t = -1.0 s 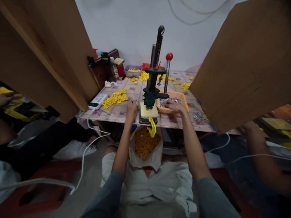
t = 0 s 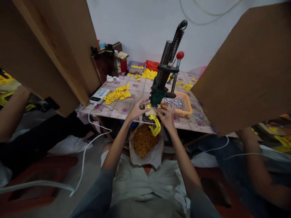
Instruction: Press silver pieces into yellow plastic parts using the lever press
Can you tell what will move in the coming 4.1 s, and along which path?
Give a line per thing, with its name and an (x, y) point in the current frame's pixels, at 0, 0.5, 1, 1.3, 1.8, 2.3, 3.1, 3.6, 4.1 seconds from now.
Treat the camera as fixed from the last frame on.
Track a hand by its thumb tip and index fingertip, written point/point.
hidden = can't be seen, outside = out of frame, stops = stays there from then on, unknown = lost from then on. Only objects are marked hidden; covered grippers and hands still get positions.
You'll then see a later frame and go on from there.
press lever with red knob: (176, 72) (176, 72) (183, 73) (188, 74) (176, 72) (176, 72) (176, 72) (176, 72) hidden
yellow plastic part: (149, 106) (151, 110) (152, 109) (152, 109) (152, 109) (152, 109) (151, 114) hidden hidden
yellow plastic part: hidden hidden hidden hidden hidden (142, 102) (150, 109) (150, 112) (151, 111)
left hand: (151, 109)/(149, 101) (152, 112)/(151, 102) (141, 99)/(137, 95) (129, 99)/(123, 96) (128, 102)/(125, 99) (143, 100)/(142, 101) (149, 111)/(149, 107) (150, 114)/(150, 110) (149, 111)/(149, 105)
right hand: (157, 110)/(155, 110) (160, 107)/(157, 104) unknown

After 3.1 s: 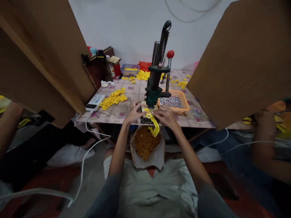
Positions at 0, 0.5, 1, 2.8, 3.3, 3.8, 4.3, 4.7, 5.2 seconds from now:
yellow plastic part: (147, 110) (148, 113) (149, 112) (148, 111) (147, 122) hidden hidden hidden hidden
yellow plastic part: hidden hidden hidden hidden hidden (126, 101) (146, 108) (148, 113) (148, 110)
left hand: (146, 113)/(145, 108) (147, 115)/(147, 112) (146, 112)/(145, 106) (144, 108)/(146, 106) (126, 99)/(125, 98) (131, 100)/(130, 99) (149, 111)/(148, 107) (151, 115)/(151, 112) (150, 113)/(148, 109)

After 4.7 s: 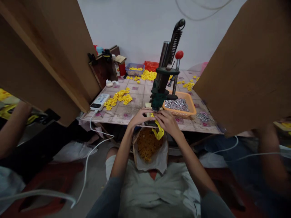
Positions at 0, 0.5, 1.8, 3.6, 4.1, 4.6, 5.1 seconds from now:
press lever with red knob: (176, 73) (176, 73) (176, 73) (176, 73) (188, 66) (176, 73) (176, 73)
left hand: (156, 118)/(155, 115) (155, 115)/(152, 111) (139, 105)/(137, 101) (154, 116)/(153, 112) (153, 112)/(150, 103) (135, 103)/(132, 97) (140, 103)/(139, 98)
right hand: (157, 117)/(152, 116) (194, 58)/(181, 58) (169, 102)/(170, 105) (166, 109)/(161, 106) (203, 59)/(180, 69) (172, 96)/(172, 100) (171, 105)/(169, 108)

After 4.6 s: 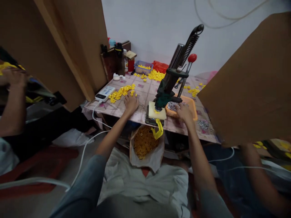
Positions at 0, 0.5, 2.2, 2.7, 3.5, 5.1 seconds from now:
press lever with red knob: (186, 76) (186, 76) (195, 71) (185, 77) (185, 77) (187, 74)
yellow plastic part: hidden (141, 100) (156, 112) (156, 112) (156, 112) hidden
yellow plastic part: hidden hidden hidden hidden (143, 103) (156, 112)
left hand: (139, 99)/(136, 93) (144, 100)/(144, 96) (152, 106)/(151, 99) (139, 102)/(140, 98) (144, 99)/(145, 99) (155, 111)/(153, 106)
right hand: (177, 99)/(176, 103) (173, 108)/(171, 110) (211, 59)/(186, 73) (175, 99)/(174, 104) (174, 105)/(175, 106) (202, 58)/(181, 73)

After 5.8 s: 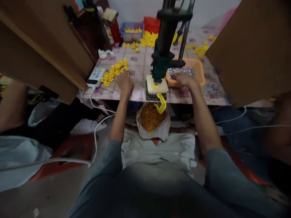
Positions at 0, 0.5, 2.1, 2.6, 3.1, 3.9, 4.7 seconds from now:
press lever with red knob: (186, 31) (186, 31) hidden hidden (207, 26) (206, 55) (205, 54)
yellow plastic part: hidden (139, 77) (157, 86) stops
left hand: (132, 75)/(128, 71) (133, 72)/(141, 76) (157, 88)/(155, 85) (157, 89)/(155, 86) (150, 78)/(151, 75) (147, 77)/(150, 80) (158, 87)/(155, 81)

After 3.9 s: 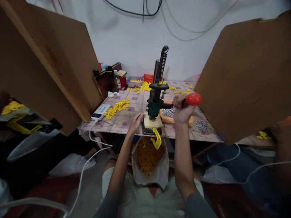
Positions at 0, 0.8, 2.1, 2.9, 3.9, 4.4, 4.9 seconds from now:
press lever with red knob: (183, 103) (182, 103) (181, 100) (182, 102) (183, 100) (182, 86) (182, 85)
left hand: (143, 113)/(145, 116) (152, 122)/(150, 117) (152, 124)/(149, 117) (151, 121)/(149, 117) (151, 121)/(149, 118) (152, 122)/(149, 118) (150, 120)/(149, 119)
right hand: (197, 92)/(181, 105) (202, 93)/(182, 106) (198, 89)/(180, 103) (200, 93)/(181, 104) (191, 91)/(180, 103) (203, 73)/(181, 89) (199, 73)/(181, 89)

